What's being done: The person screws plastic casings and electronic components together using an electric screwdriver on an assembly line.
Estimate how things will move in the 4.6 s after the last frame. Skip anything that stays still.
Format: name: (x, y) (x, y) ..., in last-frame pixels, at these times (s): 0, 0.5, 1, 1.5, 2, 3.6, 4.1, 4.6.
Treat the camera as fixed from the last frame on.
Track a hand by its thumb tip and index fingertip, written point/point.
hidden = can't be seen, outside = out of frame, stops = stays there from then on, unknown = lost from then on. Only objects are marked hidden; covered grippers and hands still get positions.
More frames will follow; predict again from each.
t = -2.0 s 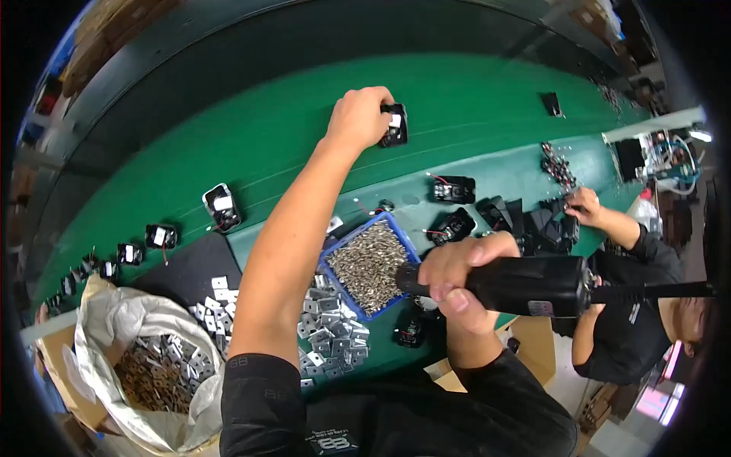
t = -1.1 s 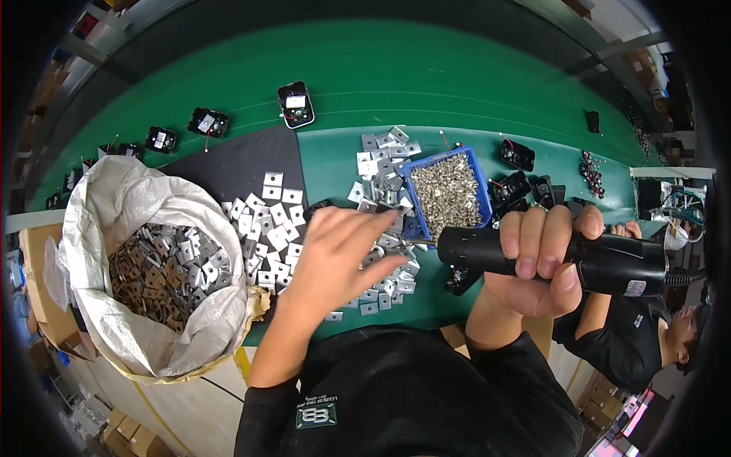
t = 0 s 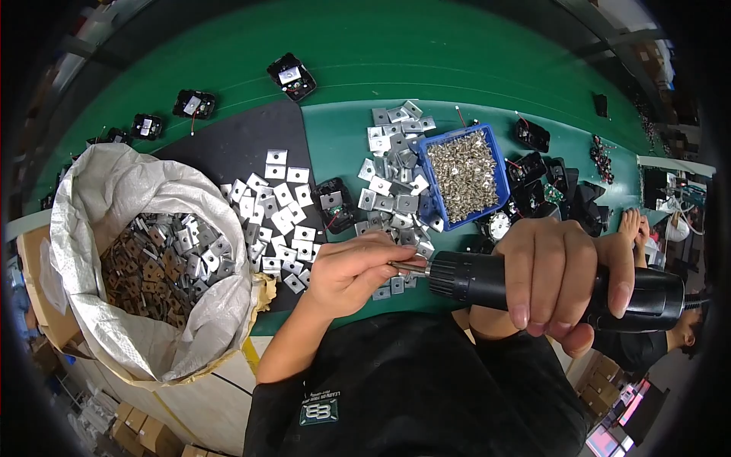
black electric screwdriver: (557, 288) (531, 267) (453, 216) (427, 205) (441, 204) (583, 190) (575, 190) (583, 195)
black plastic casing: (336, 205) (336, 205) (338, 209) (338, 208) (342, 208) (322, 82) stops
black plastic casing: hidden hidden hidden hidden hidden (368, 209) (336, 176) hidden
left hand: (397, 271)/(409, 247) (392, 268)/(394, 235) (348, 235)/(326, 174) (350, 233)/(332, 175) (355, 227)/(335, 171) (377, 254)/(370, 211) (357, 204)/(356, 157) (364, 184)/(367, 173)
right hand: (574, 349)/(619, 306) (551, 328)/(591, 273) (428, 235)/(470, 175) (390, 212)/(433, 169) (363, 208)/(404, 172) (569, 173)/(589, 139) (567, 182)/(585, 142) (570, 187)/(591, 148)

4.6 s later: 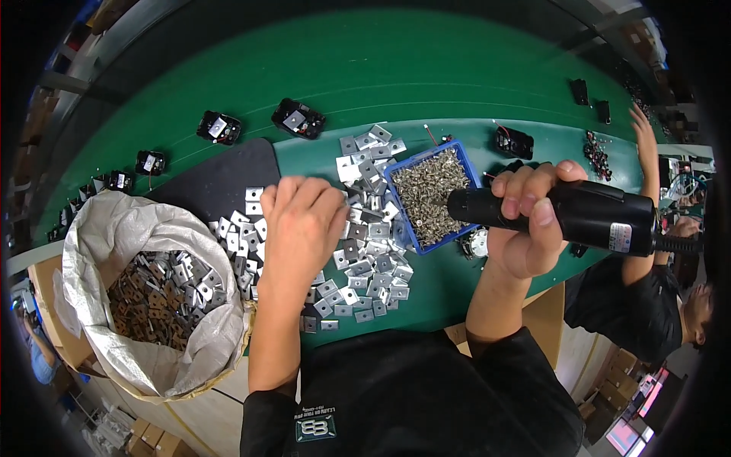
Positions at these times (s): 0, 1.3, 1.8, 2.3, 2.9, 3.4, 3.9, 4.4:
black electric screwdriver: (554, 214) (542, 215) (562, 239) (573, 260) (545, 289) (525, 296) (485, 273) (402, 232)
black plastic casing: hidden (305, 214) (315, 224) (315, 224) (315, 224) (315, 224) (315, 224) (327, 232)
small square metal plate: hidden (302, 209) (319, 226) (319, 226) (319, 226) (319, 226) (325, 225) (329, 224)
left hand: (338, 214)/(339, 204) (309, 213)/(299, 200) (413, 235)/(416, 215) (412, 234)/(414, 216) (395, 256)/(394, 240) (381, 264)/(373, 250) (373, 278)/(341, 228) (345, 257)/(317, 206)
right hand: (536, 207)/(563, 157) (532, 219)/(555, 160) (558, 257)/(582, 190) (585, 292)/(619, 218) (568, 327)/(603, 265) (549, 334)/(584, 264) (512, 312)/(540, 237) (368, 240)/(410, 186)

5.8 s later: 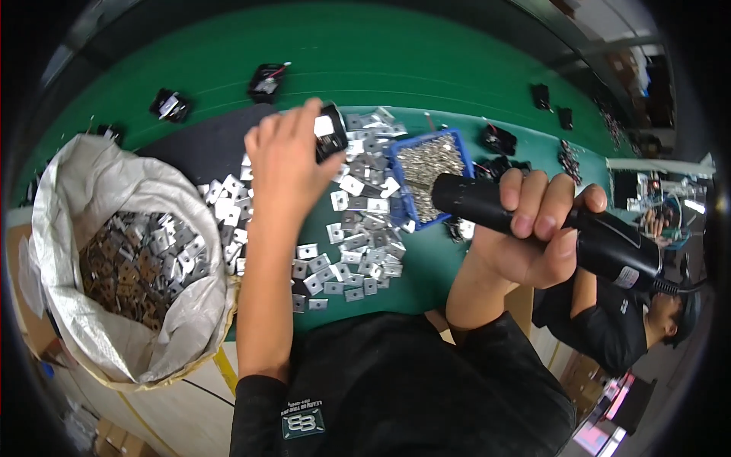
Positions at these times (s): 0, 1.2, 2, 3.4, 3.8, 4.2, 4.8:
black electric screwdriver: (548, 225) (597, 268) (536, 184) (541, 190) (545, 195) (550, 200) (565, 230)
black plastic casing: (328, 133) (250, 85) stops
black plastic casing: hidden (497, 244) (309, 195) (311, 207) (311, 199) (322, 194) (322, 194)
small square metal plate: (323, 126) (246, 82) stops
small square metal plate: hidden hidden hidden (306, 215) (308, 209) (310, 203) (314, 193)
left hand: (335, 156)/(318, 105) (490, 266)/(506, 251) (306, 229)/(327, 182) (299, 226)/(292, 218) (303, 204)/(297, 180) (342, 206)/(342, 178) (422, 228)/(418, 208)
right hand: (563, 243)/(599, 187) (596, 267)/(621, 236) (523, 174)/(544, 141) (544, 192)/(558, 148) unknown

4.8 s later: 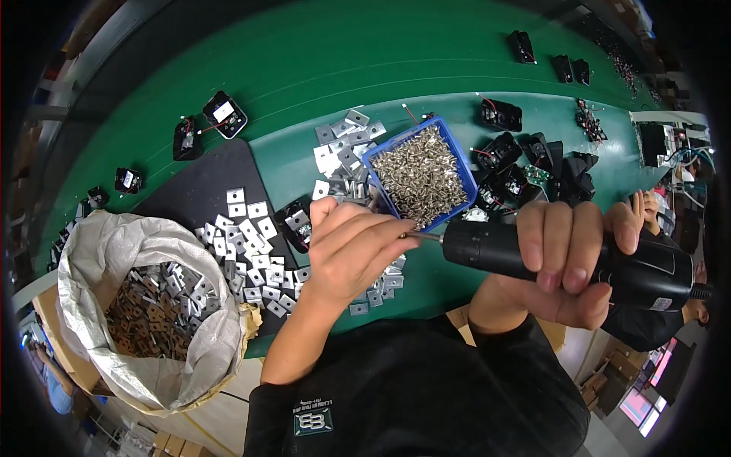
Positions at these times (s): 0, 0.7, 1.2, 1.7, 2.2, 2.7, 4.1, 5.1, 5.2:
black electric screwdriver: (568, 260) (510, 303) (399, 238) (362, 222) (342, 244) (457, 271) (618, 308) (535, 178) (539, 186)
black plastic casing: (297, 223) (297, 223) (301, 230) (294, 227) (288, 228) (295, 196) (238, 111) stops
small square metal plate: (297, 219) (297, 219) (303, 220) (300, 218) (297, 205) (294, 190) (238, 108) stops
left hand: (412, 242)/(403, 223) (379, 285)/(364, 256) (318, 255)/(288, 197) (324, 250)/(295, 196) (321, 248)/(295, 196) (318, 213)/(289, 162) (520, 270)/(519, 259) (351, 214)/(349, 197) (350, 214)/(346, 203)
right hand: (597, 311)/(633, 239) (535, 363)/(580, 296) (357, 246)/(399, 186) (324, 228)/(356, 177) (307, 256)/(319, 227) (435, 283)/(501, 197) (616, 311)/(649, 275) (492, 164)/(527, 114) (511, 175)/(543, 124)

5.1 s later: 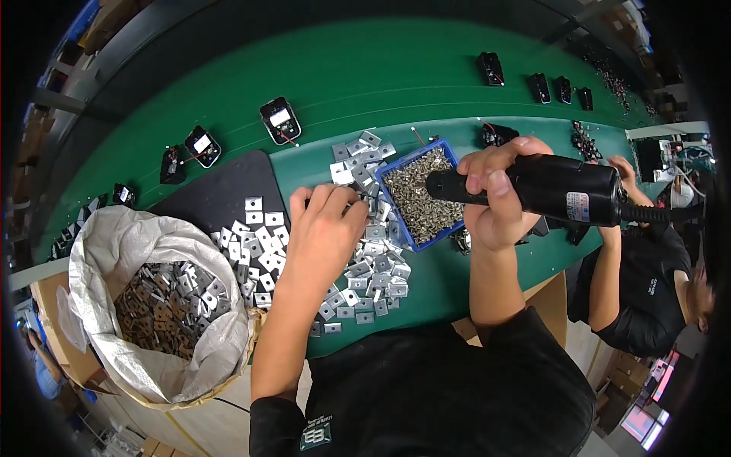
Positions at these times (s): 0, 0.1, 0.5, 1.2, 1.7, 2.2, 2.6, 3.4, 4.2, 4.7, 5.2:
black electric screwdriver: (528, 189) (531, 195) (540, 201) (538, 198) (547, 219) (557, 220) (557, 231) (536, 278) (388, 209) (367, 205) (340, 217)
black plastic casing: (477, 273) (477, 273) (477, 273) (314, 216) (314, 214) (314, 214) (314, 214) (314, 214) (321, 218) (316, 220) (305, 224)
small square metal plate: hidden hidden (304, 220) hidden hidden (313, 210) (313, 210) (313, 210) (317, 210) (307, 208) (297, 206)
left hand: (363, 226)/(362, 210) (361, 226)/(359, 215) (296, 235)/(287, 230) (310, 218)/(303, 205) (401, 227)/(392, 199) (414, 218)/(412, 206) (422, 222)/(421, 213) (401, 268)/(391, 252) (337, 240)/(310, 192) stops
right hand: (491, 177)/(521, 134) (507, 186)/(535, 142) (531, 202)/(556, 150) (533, 211)/(556, 149) (560, 248)/(589, 173) (576, 249)/(602, 176) (579, 266)/(608, 192) (588, 331)/(620, 254) (356, 210)/(388, 153) (336, 202)/(365, 154) (306, 217)/(330, 184)

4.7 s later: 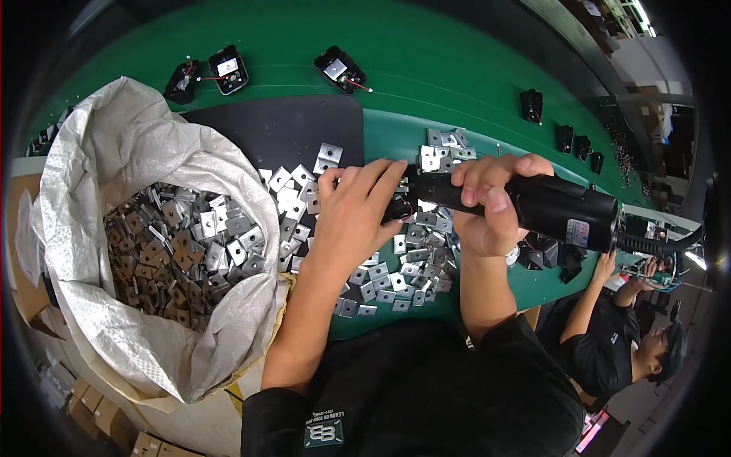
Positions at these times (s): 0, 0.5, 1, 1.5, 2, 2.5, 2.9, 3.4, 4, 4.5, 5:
black electric screwdriver: (516, 203) (498, 206) (588, 240) (571, 191) (611, 206) (592, 187) (593, 186) (599, 196) (598, 192) (606, 206) hidden
black plastic casing: (400, 194) (396, 194) (384, 167) (398, 94) (375, 87) stops
black plastic casing: (531, 105) (531, 105) (531, 105) (531, 105) (531, 105) (531, 105) (531, 105) (531, 105) (505, 97) (402, 186) (400, 184)
small square metal plate: (392, 177) (386, 169) (380, 162) (397, 91) (371, 85) stops
small square metal plate: hidden hidden hidden hidden hidden (423, 151) (481, 109) (506, 90) (497, 93) (393, 180) (398, 180)
left hand: (397, 221)/(402, 166) (401, 221)/(400, 164) (390, 195)/(381, 140) (386, 118)/(397, 63) (406, 150)/(422, 134) (415, 157)/(413, 141) (470, 112)/(464, 106) (495, 89)/(491, 85) (487, 91)/(485, 78) (393, 182)/(393, 158) (485, 227)/(486, 211)
right hand: (490, 190)/(522, 162) (452, 193)/(493, 173) (568, 222)/(603, 186) (542, 169)/(563, 152) (582, 193)/(600, 168) (563, 178)/(573, 153) (569, 179)/(575, 153) (577, 187)/(582, 165) (577, 181)/(582, 159) (602, 202)/(608, 172) unknown

